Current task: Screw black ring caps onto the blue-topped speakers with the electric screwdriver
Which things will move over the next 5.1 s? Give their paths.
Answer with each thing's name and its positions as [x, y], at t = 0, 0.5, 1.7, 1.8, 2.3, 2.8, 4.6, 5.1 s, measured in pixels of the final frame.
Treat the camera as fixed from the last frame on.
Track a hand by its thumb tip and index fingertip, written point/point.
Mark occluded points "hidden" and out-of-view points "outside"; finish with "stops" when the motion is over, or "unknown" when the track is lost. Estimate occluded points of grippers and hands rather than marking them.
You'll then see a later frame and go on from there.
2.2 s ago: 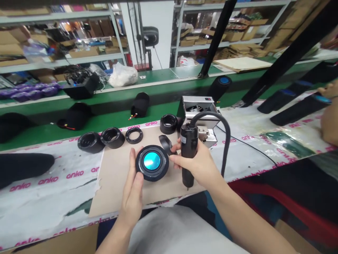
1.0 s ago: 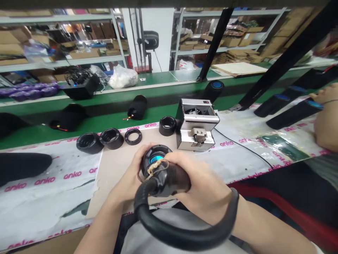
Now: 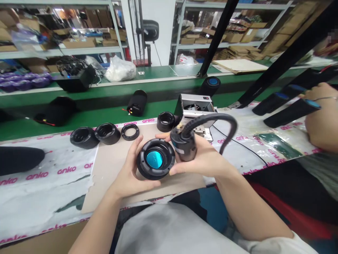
black electric screwdriver: [184, 144] [177, 157] [174, 154] [174, 153] [173, 155] [189, 150] hidden hidden
blue-topped black speaker: [155, 161] [154, 161] [153, 159] [152, 158] [152, 158] [152, 158] [180, 150] [181, 149]
black ring cap: [156, 159] [154, 160] [152, 159] [152, 158] [152, 158] [152, 157] [180, 149] [180, 148]
left hand: [160, 183]/[142, 136] [164, 182]/[145, 136] [162, 187]/[150, 139] [165, 181]/[152, 140] [164, 181]/[144, 135] [164, 177]/[150, 141] [192, 164]/[178, 133] [193, 163]/[179, 133]
right hand: [166, 171]/[164, 140] [156, 180]/[160, 146] [159, 173]/[158, 144] [159, 171]/[159, 141] [163, 169]/[158, 142] [170, 159]/[173, 136] unknown

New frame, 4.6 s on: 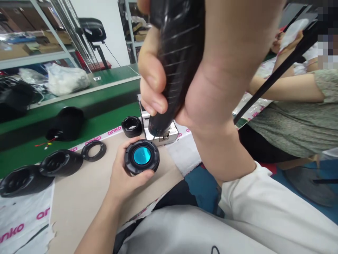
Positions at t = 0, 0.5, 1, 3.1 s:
black electric screwdriver: hidden hidden [171, 128] [196, 39]

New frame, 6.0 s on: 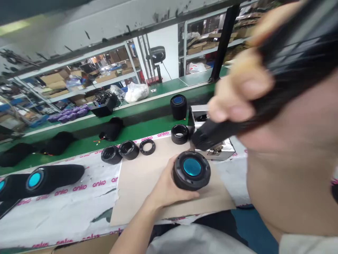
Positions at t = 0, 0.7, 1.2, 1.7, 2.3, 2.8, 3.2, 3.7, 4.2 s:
black electric screwdriver: hidden hidden [314, 206] [221, 165] [146, 143] [176, 159] [195, 178] [194, 176] [187, 166]
blue-topped black speaker: [191, 171] [140, 115] [121, 128] stops
blue-topped black speaker: [178, 107] [178, 107] [175, 107] [122, 131] [134, 190] [133, 190] [154, 190] [154, 186] [151, 187]
black ring cap: [147, 147] [147, 147] [147, 147] [147, 147] [145, 149] [165, 159] [190, 180] [189, 179] [165, 178]
left hand: [202, 200]/[183, 155] [139, 108]/[134, 108] [179, 107]/[171, 98] [135, 140]/[110, 110] [147, 205]/[131, 165] [147, 207]/[130, 161] [168, 208]/[145, 164] [169, 204]/[153, 165] [170, 208]/[151, 165]

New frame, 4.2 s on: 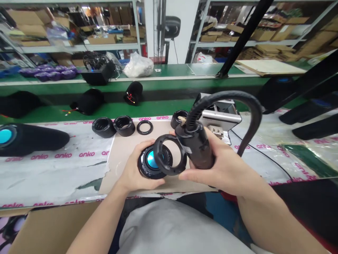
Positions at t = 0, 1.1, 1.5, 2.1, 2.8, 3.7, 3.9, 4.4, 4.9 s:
black electric screwdriver: [196, 146] [192, 157] [191, 159] [200, 154] [178, 149] [175, 146] [173, 147] [172, 147] [170, 149]
black ring cap: [170, 155] [169, 149] [168, 151] [173, 150] [159, 160] [156, 159] stops
left hand: [166, 182]/[154, 141] [140, 178]/[139, 144] [144, 169]/[136, 145] [166, 177]/[142, 141] [167, 182]/[153, 142] [169, 177]/[153, 141] [169, 176]/[153, 140] [165, 193]/[148, 139] [164, 175]/[155, 141]
right hand: [178, 172]/[175, 135] [167, 167]/[173, 137] [170, 170]/[174, 140] [173, 171]/[176, 136] [173, 171]/[163, 142] [164, 174]/[160, 138] [163, 176]/[161, 136] [167, 173]/[161, 139] [162, 171]/[162, 134]

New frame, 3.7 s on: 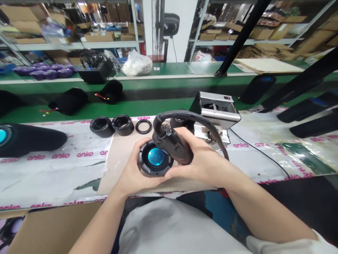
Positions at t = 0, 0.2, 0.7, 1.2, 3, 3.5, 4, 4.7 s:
black electric screwdriver: [175, 145] [173, 146] [172, 146] [170, 149] outside outside [307, 79] [277, 95]
blue-topped black speaker: [156, 159] [155, 158] [155, 159] [155, 158] [193, 148] stops
black ring cap: [155, 158] [155, 157] [155, 159] [154, 157] [193, 147] stops
left hand: [168, 177]/[152, 140] [169, 175]/[152, 139] [165, 192]/[147, 138] [164, 174]/[154, 140] [204, 163]/[192, 132] [207, 162]/[195, 132] [205, 161]/[193, 131] [203, 162]/[192, 130]
right hand: [163, 174]/[159, 138] [163, 175]/[160, 136] [167, 172]/[161, 138] [161, 171]/[161, 133] outside/[292, 77] unknown

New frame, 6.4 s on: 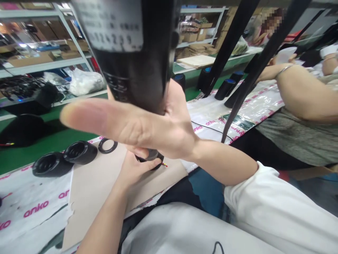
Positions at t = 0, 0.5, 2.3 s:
black electric screwdriver: hidden [209, 62] [194, 54]
blue-topped black speaker: [151, 159] [151, 149] [151, 149]
black ring cap: [150, 157] [150, 147] [150, 147]
left hand: [163, 157]/[153, 152] [162, 160]/[146, 134] [164, 162]/[147, 135]

